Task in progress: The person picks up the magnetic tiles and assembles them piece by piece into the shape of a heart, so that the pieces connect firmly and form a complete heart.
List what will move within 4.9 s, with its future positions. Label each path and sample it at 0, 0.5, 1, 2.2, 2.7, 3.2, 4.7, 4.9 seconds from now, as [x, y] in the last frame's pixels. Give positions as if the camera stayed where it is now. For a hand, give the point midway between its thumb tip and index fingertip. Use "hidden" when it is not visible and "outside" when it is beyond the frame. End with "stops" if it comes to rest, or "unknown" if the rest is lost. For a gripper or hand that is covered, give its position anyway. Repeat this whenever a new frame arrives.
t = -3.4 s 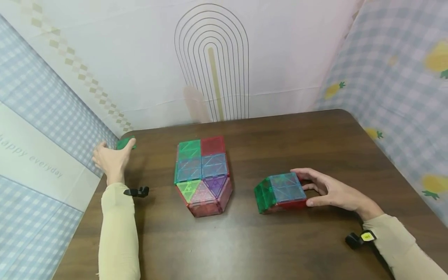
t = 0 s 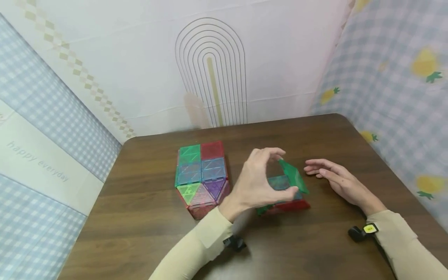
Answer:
green square magnetic tile: [294, 177] [299, 185] [301, 187] [302, 187] hidden hidden hidden hidden
small trapezoid magnetic tile assembly: [285, 194] [285, 194] [285, 194] [281, 190] [281, 183] [279, 180] [250, 159] [243, 158]
left hand: [291, 172] [304, 181] [301, 183] [268, 194] [269, 191] [274, 187] [180, 171] [180, 171]
right hand: [316, 167] [316, 166] [314, 169] [299, 184] [299, 185] [297, 173] [266, 158] [260, 157]

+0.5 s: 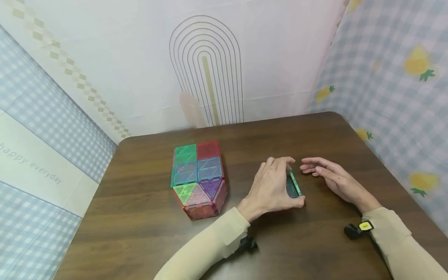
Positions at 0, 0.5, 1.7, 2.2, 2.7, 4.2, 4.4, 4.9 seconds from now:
small trapezoid magnetic tile assembly: [289, 188] [289, 188] [276, 190] [276, 183] [273, 181] [245, 158] [238, 158] [227, 156]
left hand: [300, 179] [297, 182] [264, 193] [265, 190] [270, 186] [176, 171] stops
right hand: [312, 165] [310, 167] [295, 183] [295, 183] [293, 172] [262, 157] [256, 156] [243, 156]

